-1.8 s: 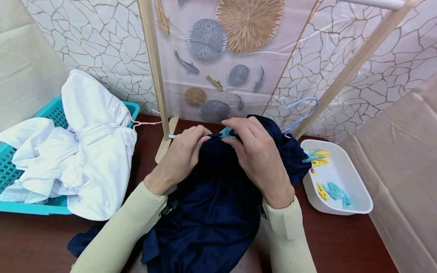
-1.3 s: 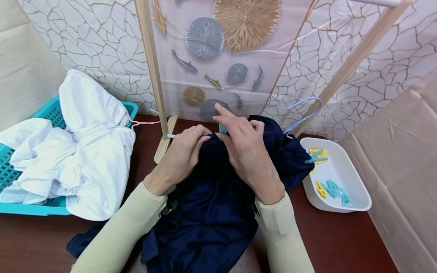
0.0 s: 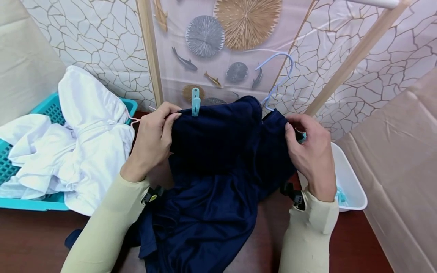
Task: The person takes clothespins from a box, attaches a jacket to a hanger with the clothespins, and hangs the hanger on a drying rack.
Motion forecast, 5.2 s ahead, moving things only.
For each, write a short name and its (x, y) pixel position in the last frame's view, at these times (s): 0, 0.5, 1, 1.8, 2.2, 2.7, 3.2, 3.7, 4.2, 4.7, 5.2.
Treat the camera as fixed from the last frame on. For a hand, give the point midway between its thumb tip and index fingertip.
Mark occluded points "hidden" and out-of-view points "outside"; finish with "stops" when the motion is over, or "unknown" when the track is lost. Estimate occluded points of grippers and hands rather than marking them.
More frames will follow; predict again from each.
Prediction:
navy blue jacket: (218, 180) (220, 174) (228, 169) (226, 131) (222, 119) (213, 115) (206, 126) (202, 138) (202, 138) (204, 131) (204, 131)
light blue hanger: (266, 101) (278, 88) (285, 84) (290, 25) outside outside (223, 8) (211, 29) stops
teal clothespin: (196, 102) (194, 92) (202, 88) (203, 25) (186, 4) (176, 1) (163, 13) (160, 29) stops
teal clothespin: (302, 136) (346, 129) (355, 128) (372, 94) (364, 67) (335, 51) (297, 73) (276, 93) (284, 89) (274, 94) (274, 94)
left hand: (186, 113) (184, 111) (210, 153) (192, 149) (186, 136) (181, 134) (173, 137) (169, 138) (178, 129) (136, 118) (90, 118)
right hand: (289, 121) (304, 110) (311, 104) (318, 58) (304, 26) (279, 14) (252, 42) (236, 63) (241, 73) (174, 137) (132, 148)

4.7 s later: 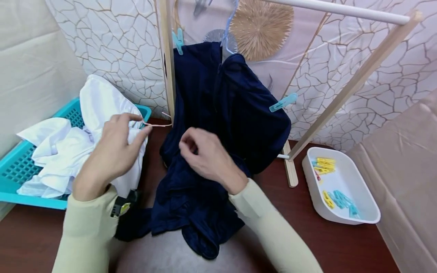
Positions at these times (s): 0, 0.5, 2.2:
white zip jacket: (89, 140) (108, 149) hidden
left hand: (153, 123) (110, 122) unknown
right hand: (187, 142) (146, 152) unknown

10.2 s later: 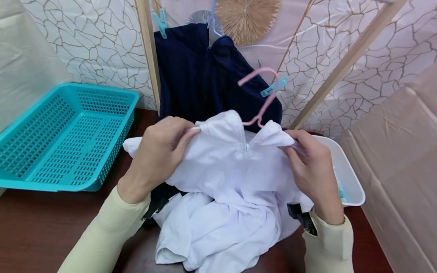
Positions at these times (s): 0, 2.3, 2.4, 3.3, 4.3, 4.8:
pink hanger: (259, 117) (239, 106) (240, 106) (241, 106) (243, 109) (248, 111)
teal clothespin: hidden hidden hidden (331, 156) (316, 147) (311, 150)
left hand: (200, 131) (185, 126) stops

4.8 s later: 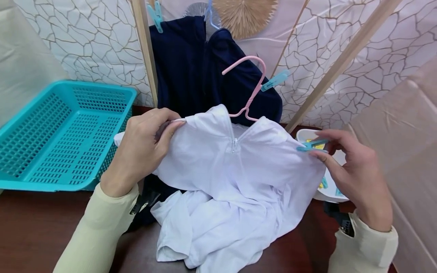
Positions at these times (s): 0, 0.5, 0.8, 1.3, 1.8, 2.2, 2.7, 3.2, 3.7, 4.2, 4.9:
pink hanger: (247, 108) (244, 104) (244, 104) (244, 105) (244, 103) (243, 102) (243, 100) (243, 99) (244, 101) (245, 103) (246, 104)
teal clothespin: (311, 146) (310, 140) (309, 142) (310, 145) (314, 142) (314, 141) (321, 141) (327, 142) (343, 146) (338, 150) (326, 146)
right hand: (318, 146) (316, 138) (312, 139) (312, 141) (312, 142) (312, 143) (321, 142) (329, 141) (342, 144) (339, 150) (322, 146)

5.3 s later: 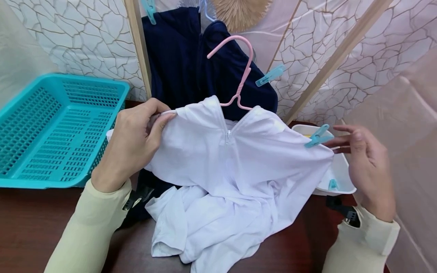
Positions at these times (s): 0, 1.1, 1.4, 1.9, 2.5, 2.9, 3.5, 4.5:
pink hanger: (238, 95) (236, 94) (237, 95) (237, 95) (238, 97) (240, 98) (251, 107) (296, 98)
teal clothespin: (318, 137) (313, 136) (315, 136) (316, 137) (317, 138) (317, 140) (334, 144) (361, 152)
teal clothespin: hidden hidden hidden hidden (329, 131) (354, 118) (299, 124) (330, 127)
left hand: (176, 116) (174, 116) (174, 116) (175, 116) (177, 118) (179, 120) (189, 124) (182, 115)

